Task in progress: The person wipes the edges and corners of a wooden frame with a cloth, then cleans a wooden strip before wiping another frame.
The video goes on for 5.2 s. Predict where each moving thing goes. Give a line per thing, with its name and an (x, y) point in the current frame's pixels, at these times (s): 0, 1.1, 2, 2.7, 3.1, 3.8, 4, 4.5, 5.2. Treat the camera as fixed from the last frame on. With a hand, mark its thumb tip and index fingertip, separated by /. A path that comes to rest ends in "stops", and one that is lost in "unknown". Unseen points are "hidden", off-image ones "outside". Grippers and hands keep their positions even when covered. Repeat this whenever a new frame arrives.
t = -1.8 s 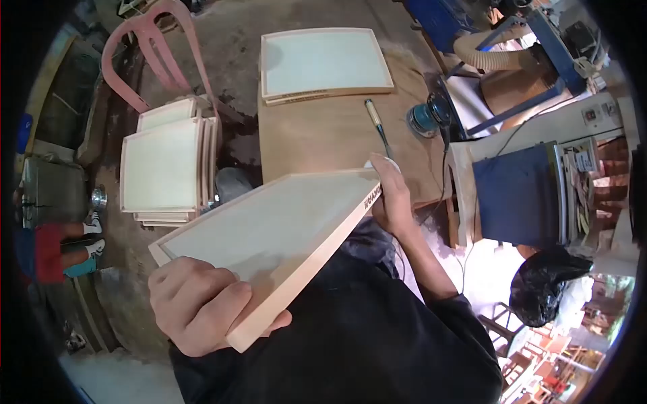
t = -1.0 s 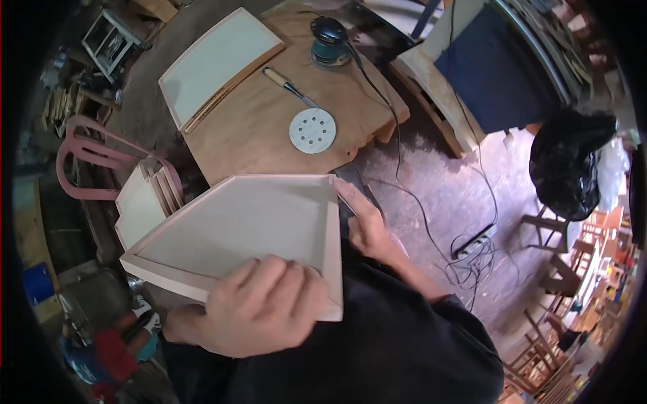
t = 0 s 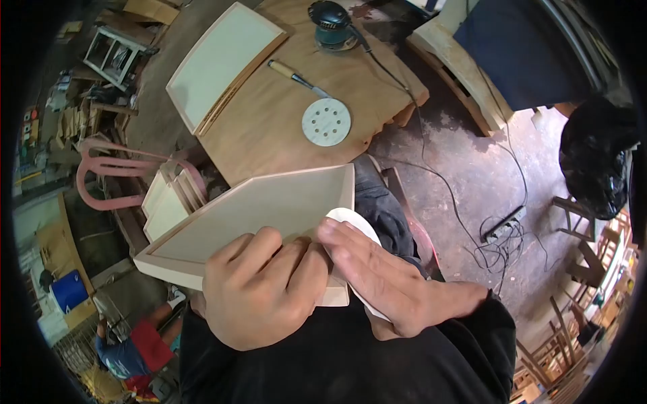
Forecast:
shallow wooden tray with printed rim: (268, 217) (275, 205) (269, 208) (308, 182) (302, 175) (258, 204) (239, 213) (211, 233) (194, 236)
white perforated sanding disc: (356, 247) (367, 240) (365, 208) (364, 198) (354, 177) (349, 177) (342, 176) (331, 167) (305, 151)
left hand: (307, 268)/(304, 253) (300, 248)/(299, 251) (296, 255)/(296, 247) (325, 253)/(306, 235) (300, 242)/(281, 217) (213, 276)/(190, 260) (193, 285)/(173, 271) (167, 305)/(155, 292) (184, 322)/(147, 295)
right hand: (371, 295)/(335, 237) (370, 301)/(339, 232) (362, 236)/(336, 194) (368, 203)/(354, 172) (362, 184)/(347, 161) (355, 185)/(338, 158) (348, 184)/(330, 155) (339, 175)/(316, 145) (308, 152)/(284, 130)

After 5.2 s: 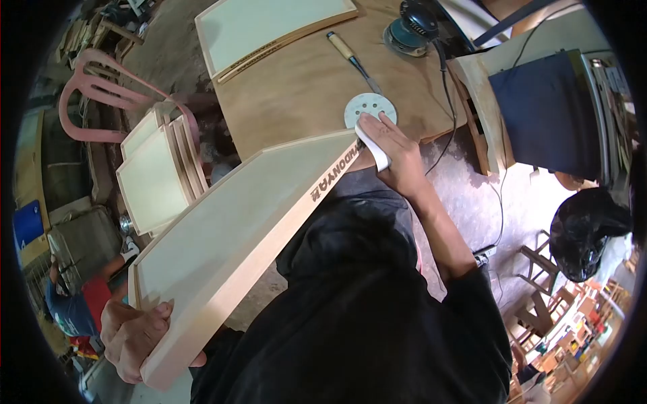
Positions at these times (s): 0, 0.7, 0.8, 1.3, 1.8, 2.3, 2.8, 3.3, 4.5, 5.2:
shallow wooden tray with printed rim: (243, 227) (204, 240) (200, 241) (176, 251) (152, 259) (151, 279) (168, 292) (191, 303) (180, 310) (183, 296)
white perforated sanding disc: (373, 148) (373, 135) (370, 136) (344, 131) (317, 232) (319, 277) (304, 338) (335, 387) (292, 383) (346, 186)
left hand: (217, 351)/(160, 316) (205, 344)/(146, 317) (204, 343)/(143, 317) (209, 340)/(143, 315) (215, 339)/(158, 323) (189, 330)/(165, 324) (216, 335)/(195, 338) (251, 346)/(238, 352) (229, 352)/(216, 358) (209, 350)/(184, 345)
right hand: (372, 150)/(361, 119) (375, 146)/(357, 112) (373, 144)/(353, 112) (349, 142)/(322, 104) (313, 226)/(266, 184) (316, 268)/(258, 235) (294, 329)/(243, 302) (321, 364)/(267, 364) (284, 367)/(245, 359) (345, 183)/(320, 157)

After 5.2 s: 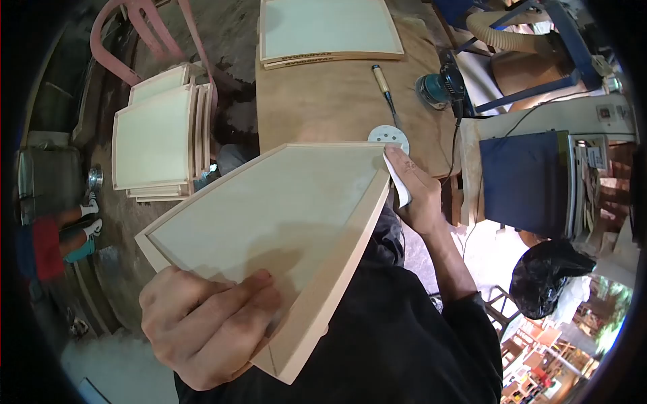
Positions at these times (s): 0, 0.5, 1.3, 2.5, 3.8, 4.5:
shallow wooden tray with printed rim: (278, 230) (281, 194) (289, 177) (282, 187) (270, 201) (327, 211)
white perforated sanding disc: (398, 184) (384, 179) (403, 135) (389, 222) (377, 312) (456, 311)
left hand: (285, 306)/(261, 296) (228, 287)/(187, 271) (267, 304)/(178, 255) (286, 275)/(261, 246) (298, 291)/(289, 270) (338, 290)/(317, 274)
right hand: (394, 183)/(388, 155) (378, 175)/(375, 139) (404, 142)/(395, 110) (380, 227)/(358, 183) (344, 328)/(314, 318) (372, 332)/(375, 324)

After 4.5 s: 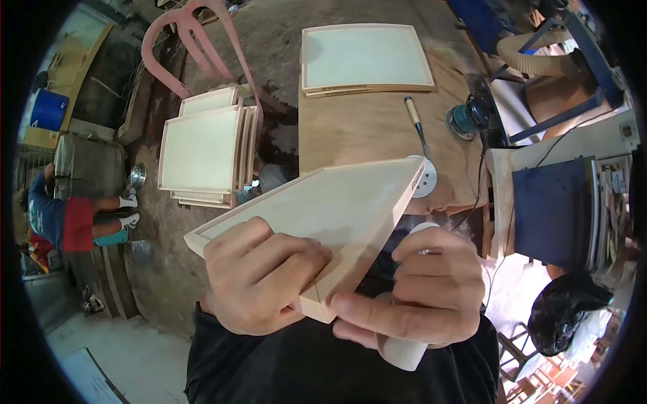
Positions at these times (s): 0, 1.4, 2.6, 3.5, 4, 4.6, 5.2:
shallow wooden tray with printed rim: (329, 217) (338, 163) (280, 144) (301, 154) (312, 164) stops
white perforated sanding disc: (412, 303) (432, 176) (327, 152) (361, 184) (404, 148) (409, 151) (330, 231)
left hand: (331, 279)/(314, 260) (247, 216)/(226, 170) (269, 194)/(242, 103) (244, 181)/(223, 154) (231, 218)/(202, 187) (261, 231)/(214, 184) (281, 215)/(250, 144)
right hand: (347, 310)/(339, 291) (424, 181)/(431, 151) (317, 152)/(318, 85) (335, 180)/(350, 112) (394, 144)/(406, 115) (391, 150)/(397, 122) (289, 325)/(205, 297)

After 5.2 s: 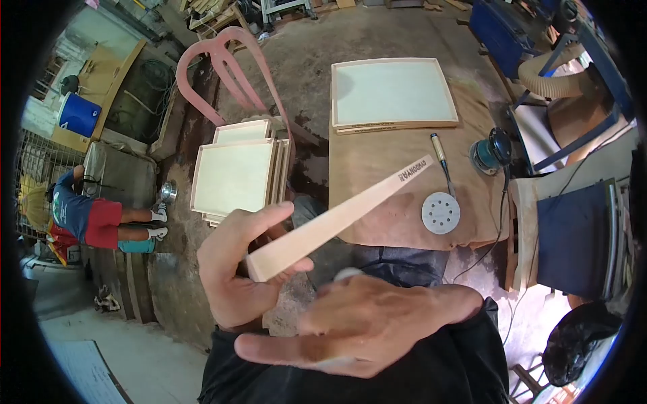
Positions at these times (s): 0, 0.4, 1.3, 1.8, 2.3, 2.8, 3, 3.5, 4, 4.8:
shallow wooden tray with printed rim: (339, 220) (316, 198) (334, 220) (332, 226) (330, 243) (363, 268) (351, 264) (323, 251) (325, 242) (319, 233)
white perforated sanding disc: (347, 276) (406, 221) (413, 195) (407, 171) (401, 196) (435, 200) (443, 198) (403, 215) (423, 197) (426, 202)
left hand: (308, 258)/(285, 203) (274, 210)/(250, 182) (359, 146)/(359, 127) (373, 174)/(365, 125) (387, 194)/(373, 139) (417, 229)/(405, 165) (421, 233)/(417, 173) (398, 215)/(393, 158) (387, 202)/(373, 140) (375, 189)/(364, 130)
right hand: (307, 347)/(244, 321) (414, 214)/(409, 196) (418, 217)/(404, 182) (388, 195)/(383, 161) (388, 209)/(387, 169) (400, 228)/(403, 184) (409, 234)/(409, 189) (401, 232)/(389, 182) (400, 226)/(395, 178) (402, 231)/(397, 186)

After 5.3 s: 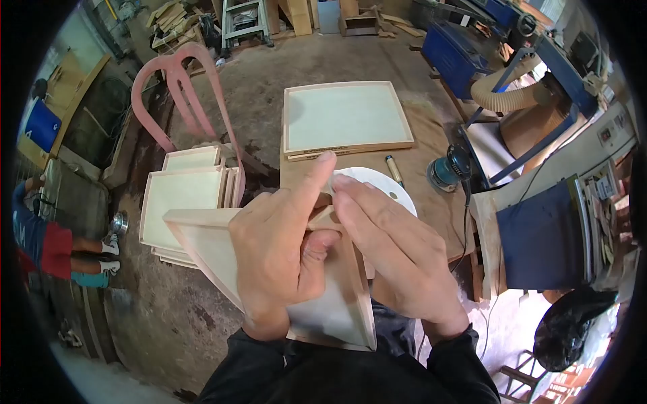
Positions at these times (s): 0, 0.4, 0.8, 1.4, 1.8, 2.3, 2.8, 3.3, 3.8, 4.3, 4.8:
shallow wooden tray with printed rim: (288, 278) (270, 279) (260, 283) (240, 292) (245, 296) (259, 299) (231, 293) (230, 288) (244, 283) (246, 281) (249, 274)
white perforated sanding disc: (374, 200) (358, 197) (351, 180) (320, 193) (314, 201) (339, 190) (317, 199) (324, 164) (344, 176) (345, 171) (341, 177)
left hand: (342, 224)/(324, 153) (329, 222)/(322, 152) (331, 238)/(308, 163) (317, 264)/(285, 187) (306, 247)/(276, 179) (322, 248)/(290, 171) (300, 254)/(267, 186) (307, 262)/(270, 174) (321, 243)/(298, 175) (331, 249)/(298, 169) (312, 216)/(302, 142)
right hand: (354, 239)/(344, 188) (342, 246)/(320, 206) (331, 233)/(326, 178) (316, 259)/(298, 225) (313, 271)/(290, 239) (333, 261)/(309, 222) (312, 257)/(289, 227) (326, 218)/(310, 171) (340, 231)/(321, 193) (343, 235)/(325, 194) (346, 235)/(316, 199)

